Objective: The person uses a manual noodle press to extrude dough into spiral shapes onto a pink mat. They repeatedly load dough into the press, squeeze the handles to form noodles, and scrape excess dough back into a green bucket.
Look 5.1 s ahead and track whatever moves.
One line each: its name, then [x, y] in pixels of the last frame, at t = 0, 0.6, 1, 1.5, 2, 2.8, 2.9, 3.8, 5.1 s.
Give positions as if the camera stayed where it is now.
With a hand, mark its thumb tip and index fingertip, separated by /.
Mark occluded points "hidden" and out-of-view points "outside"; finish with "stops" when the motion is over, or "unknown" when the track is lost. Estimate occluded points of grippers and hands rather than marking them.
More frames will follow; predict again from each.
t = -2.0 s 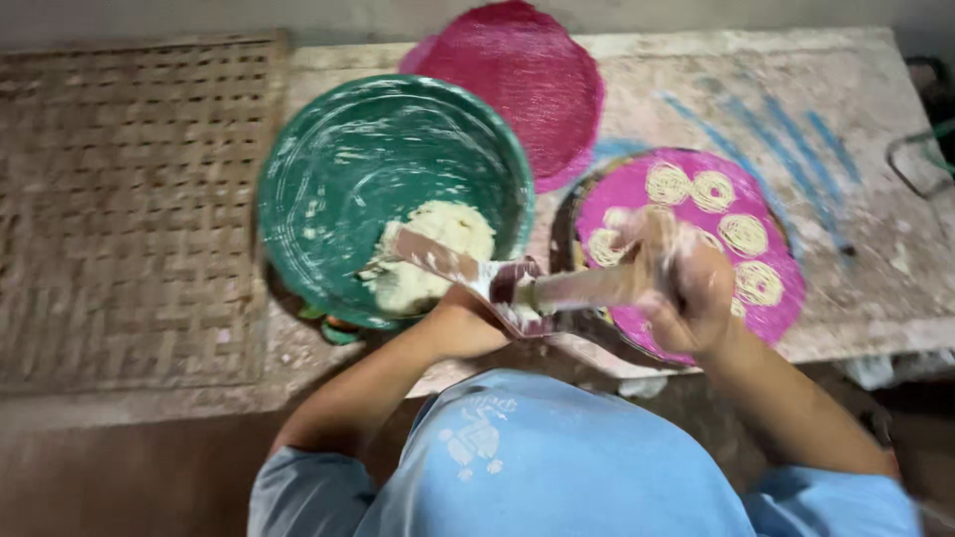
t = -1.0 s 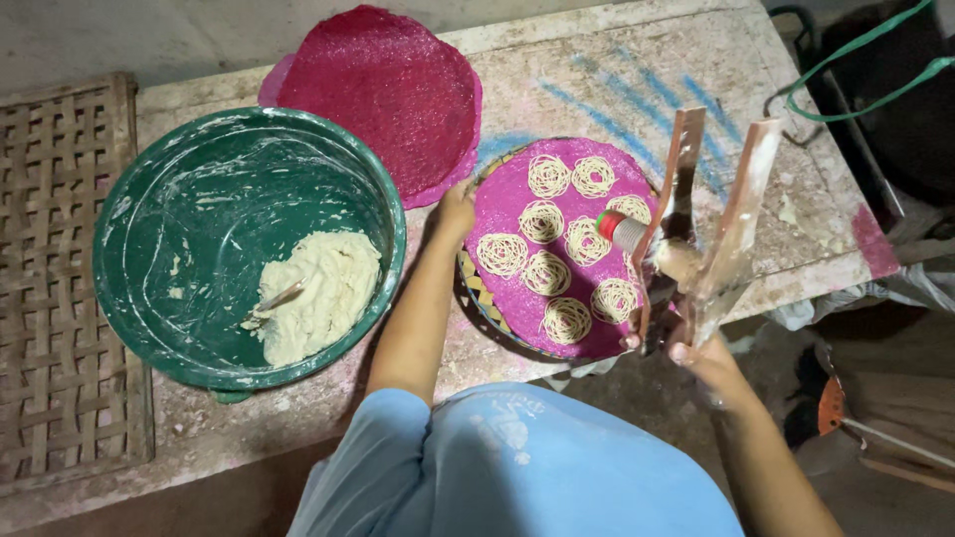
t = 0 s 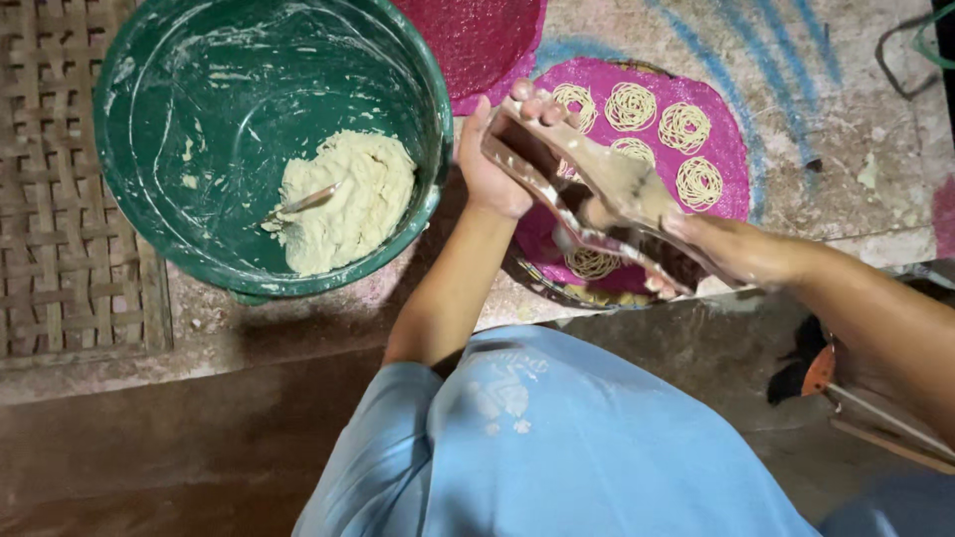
wooden noodle press: [604, 201] [580, 171] [589, 171] [589, 147] [781, 143] [902, 269] [900, 261] [735, 194] [610, 178]
dark pink round mesh mat: [455, 30] [455, 30] [455, 30] [455, 30] outside outside outside [621, 174] [621, 174]
left hand: [479, 98]/[519, 99] [462, 79]/[492, 91] [473, 81]/[503, 87] [503, 140]/[518, 152] [525, 50]/[538, 28] outside [618, 67]/[639, 57] [621, 231]/[611, 184] [470, 83]/[511, 116]
right hand: [672, 215]/[643, 267] [632, 199]/[636, 242] [642, 191]/[651, 231] [630, 173]/[621, 206] [795, 210]/[755, 183] [885, 337]/[844, 279] [882, 328]/[835, 271] [767, 264]/[714, 257] [665, 197]/[665, 220]

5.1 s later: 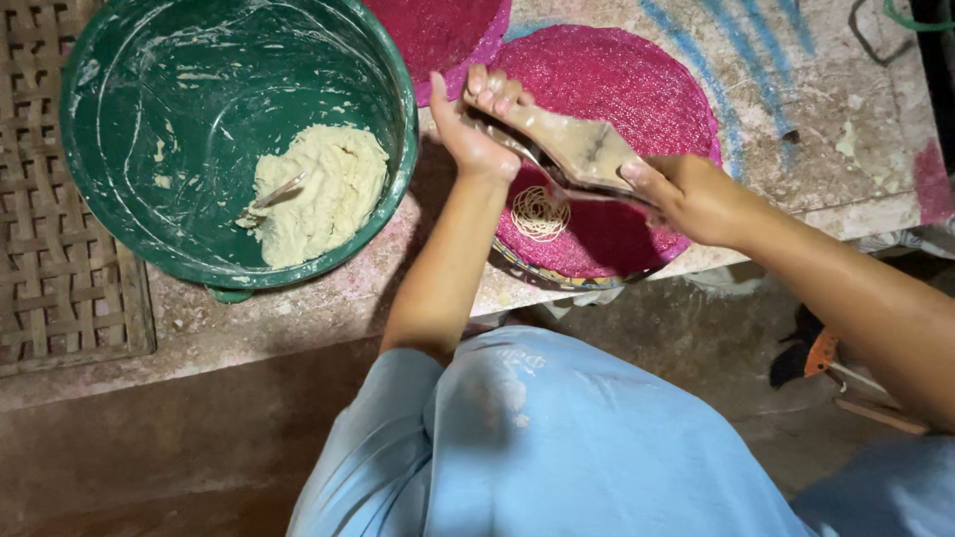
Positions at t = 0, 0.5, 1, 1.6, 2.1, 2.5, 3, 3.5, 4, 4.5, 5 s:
wooden noodle press: [575, 152] [573, 130] [560, 143] [526, 94] [528, 81] [530, 70] [487, 55] [293, 362] [268, 169] [102, 110] [107, 135]
metal spoon: [278, 195] [278, 195] [278, 195] [278, 195] [278, 195] [278, 195] [278, 195] [278, 195] [269, 181] [261, 167] [278, 180]
lump of pale dough: [319, 194] [319, 194] [319, 194] [319, 194] [319, 194] [319, 194] [319, 194] [319, 194] [319, 194] [276, 189] [287, 198]
left hand: [427, 64]/[470, 94] [520, 161]/[520, 138] [446, 56]/[466, 56] [408, 15]/[425, 49] outside/[429, 16] [465, 54]/[493, 86] [474, 154]/[455, 79] [314, 355]/[351, 291] [123, 228]/[217, 208] [151, 143]/[136, 129] [156, 145]/[95, 111]
right hand: [630, 168]/[636, 193] [624, 158]/[628, 186] [618, 145]/[617, 195] [582, 101]/[597, 128] [587, 86]/[601, 109] [585, 81]/[589, 110] [552, 125]/[557, 107] [369, 337]/[405, 298] [396, 93]/[369, 63] [295, 189]/[278, 176] [286, 149]/[300, 149]

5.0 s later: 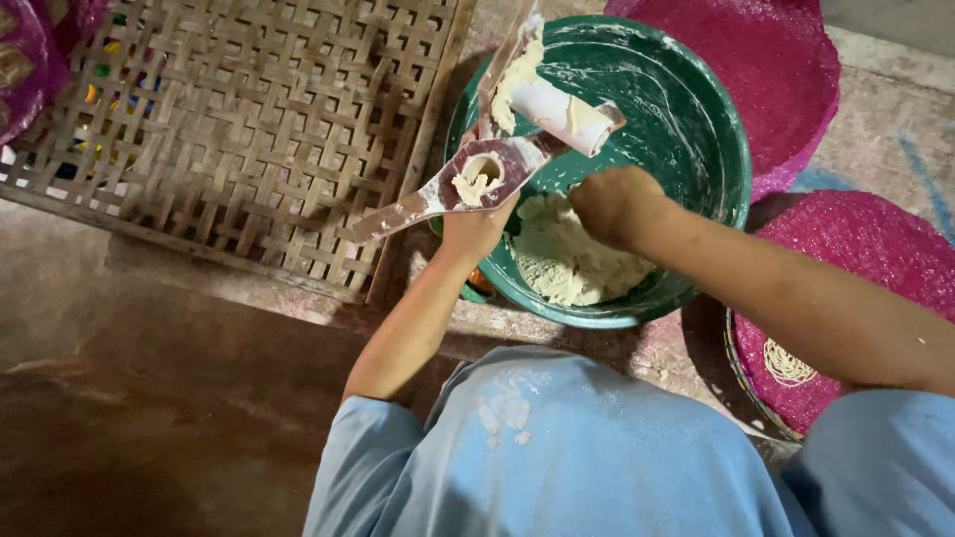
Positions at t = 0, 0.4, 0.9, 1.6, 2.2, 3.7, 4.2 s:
wooden noodle press: [492, 149] [499, 151] [576, 193] [557, 124] [558, 116] [531, 92] [778, 290]
metal spoon: [592, 240] [594, 252] [715, 233] [621, 209] [625, 217] [598, 214] [570, 263]
left hand: [524, 174]/[496, 127] [529, 173]/[503, 127] [584, 246]/[599, 157] [570, 183]/[551, 100] [557, 153]/[548, 63] [533, 124]/[516, 68] [671, 339]/[706, 313]
right hand: [593, 209]/[594, 209] [610, 265]/[586, 256] [740, 250]/[723, 237] [640, 240]/[634, 190] [647, 242]/[636, 210] [616, 235]/[612, 207] [947, 288]/[904, 185]

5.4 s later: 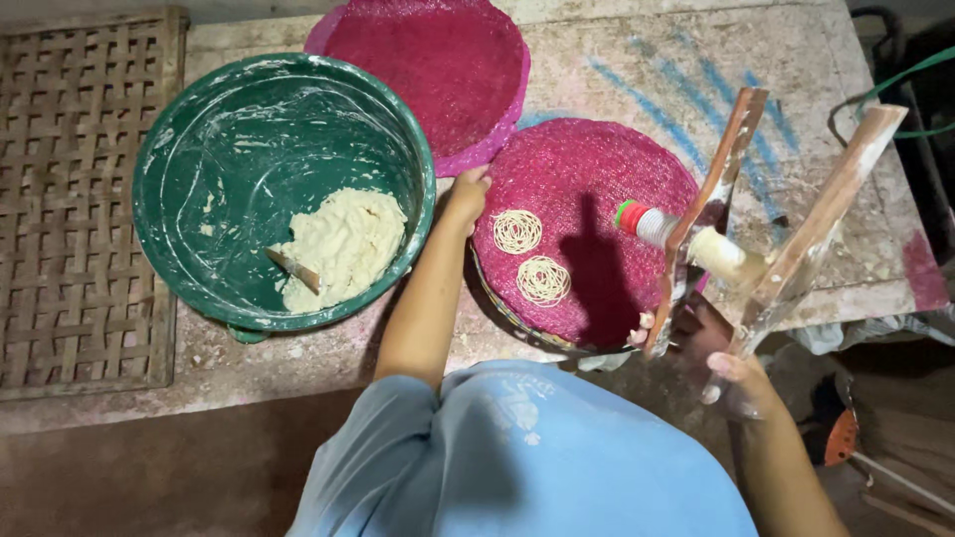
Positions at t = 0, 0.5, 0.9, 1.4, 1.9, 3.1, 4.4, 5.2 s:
wooden noodle press: [731, 246] [646, 237] [560, 282] [550, 241] [542, 239] [574, 215] [554, 157] [605, 173]
left hand: [497, 159]/[499, 149] [500, 304]/[470, 274] [428, 222]/[483, 164] [420, 176]/[447, 158] [425, 160]/[445, 155] [462, 187]/[485, 163] [439, 85]/[463, 76] [505, 158]/[513, 125]
right hand: [715, 362]/[671, 286] [660, 330]/[651, 329] [649, 318]/[607, 349] [621, 270]/[610, 299] [611, 268]/[620, 313] [635, 240]/[605, 277] [607, 175]/[608, 208] [652, 194]/[625, 229]

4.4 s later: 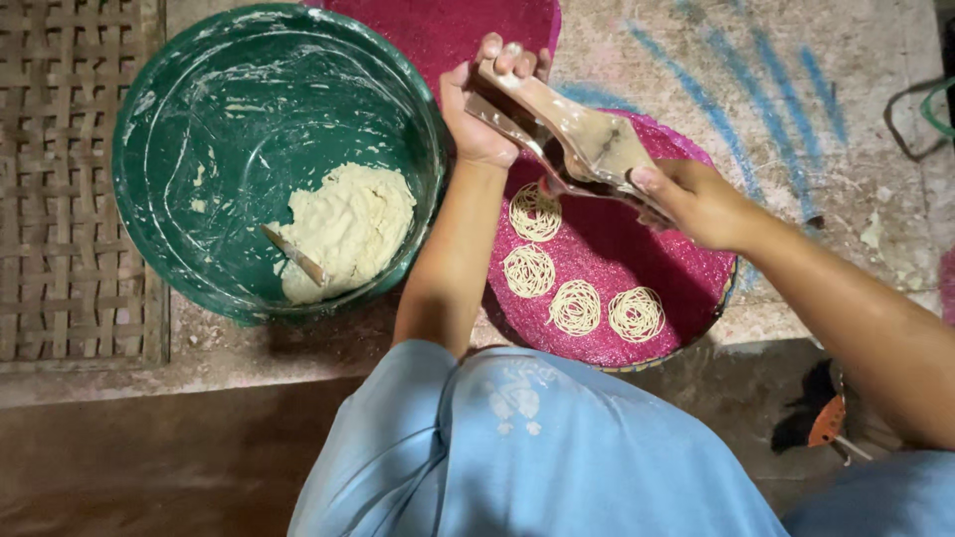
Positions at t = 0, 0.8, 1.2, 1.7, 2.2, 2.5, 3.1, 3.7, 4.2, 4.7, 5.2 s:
wooden noodle press: [585, 149] [640, 168] [633, 217] [628, 210] [643, 194] [659, 183] [700, 245] [701, 218] [721, 208] [750, 188] [518, 307]
left hand: [460, 58]/[490, 50] [531, 150]/[541, 108] [516, 110]/[547, 140] [513, 99]/[546, 129] [543, 99]/[593, 118] [578, 222]/[596, 181] [589, 129]/[622, 168] [598, 106]/[627, 146] [625, 101]/[668, 128] [671, 216]/[672, 177] [571, 321]/[583, 297]
right hand: [642, 171]/[637, 204] [691, 199]/[655, 231] [691, 241]/[680, 274] [685, 235]/[679, 265] [697, 220]/[694, 252] [698, 214]/[687, 237] [761, 264]/[753, 308] [755, 248]/[746, 266] [777, 243]/[771, 262] [789, 223]/[776, 256] [659, 394]/[706, 312]

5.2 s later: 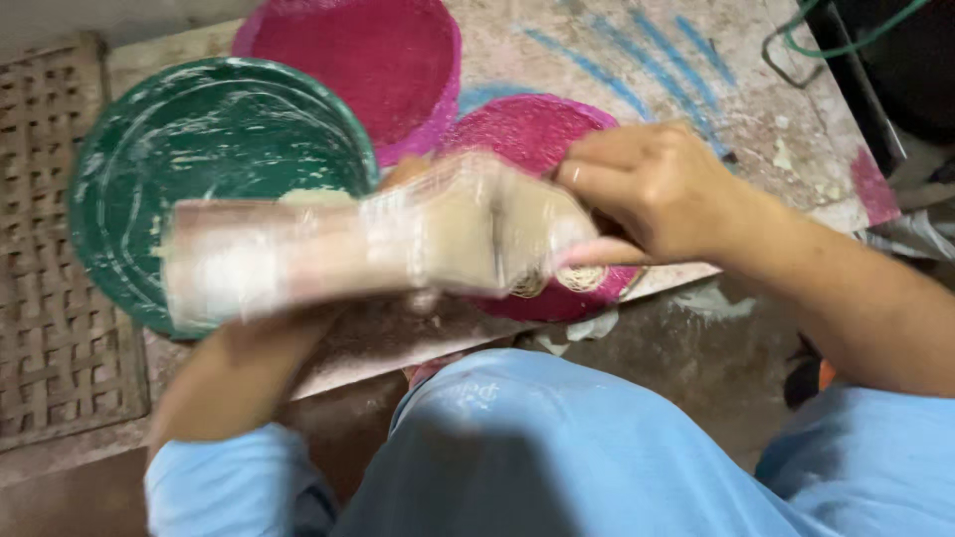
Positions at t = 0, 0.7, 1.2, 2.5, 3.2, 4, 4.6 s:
wooden noodle press: [433, 239] [238, 282] [179, 221] [106, 172] [168, 167] [110, 248] [151, 224]
metal spoon: [255, 275] [255, 275] [255, 275] [155, 186] [233, 225] [292, 255] [223, 241]
lump of pale dough: [313, 201] [313, 201] [313, 201] [313, 201] [313, 201] [270, 247] [207, 261]
left hand: [493, 251]/[499, 230] [163, 327]/[202, 317] [197, 275]/[207, 258] [158, 214]/[176, 208] [206, 216]/[200, 183] [144, 244]/[131, 245] [183, 241]/[144, 206]
right hand: [557, 272]/[577, 193] [351, 219]/[335, 201] [291, 204]/[276, 196] [229, 196]/[187, 167] [243, 194]/[237, 193] [351, 262]/[363, 259] [283, 231]/[274, 226]

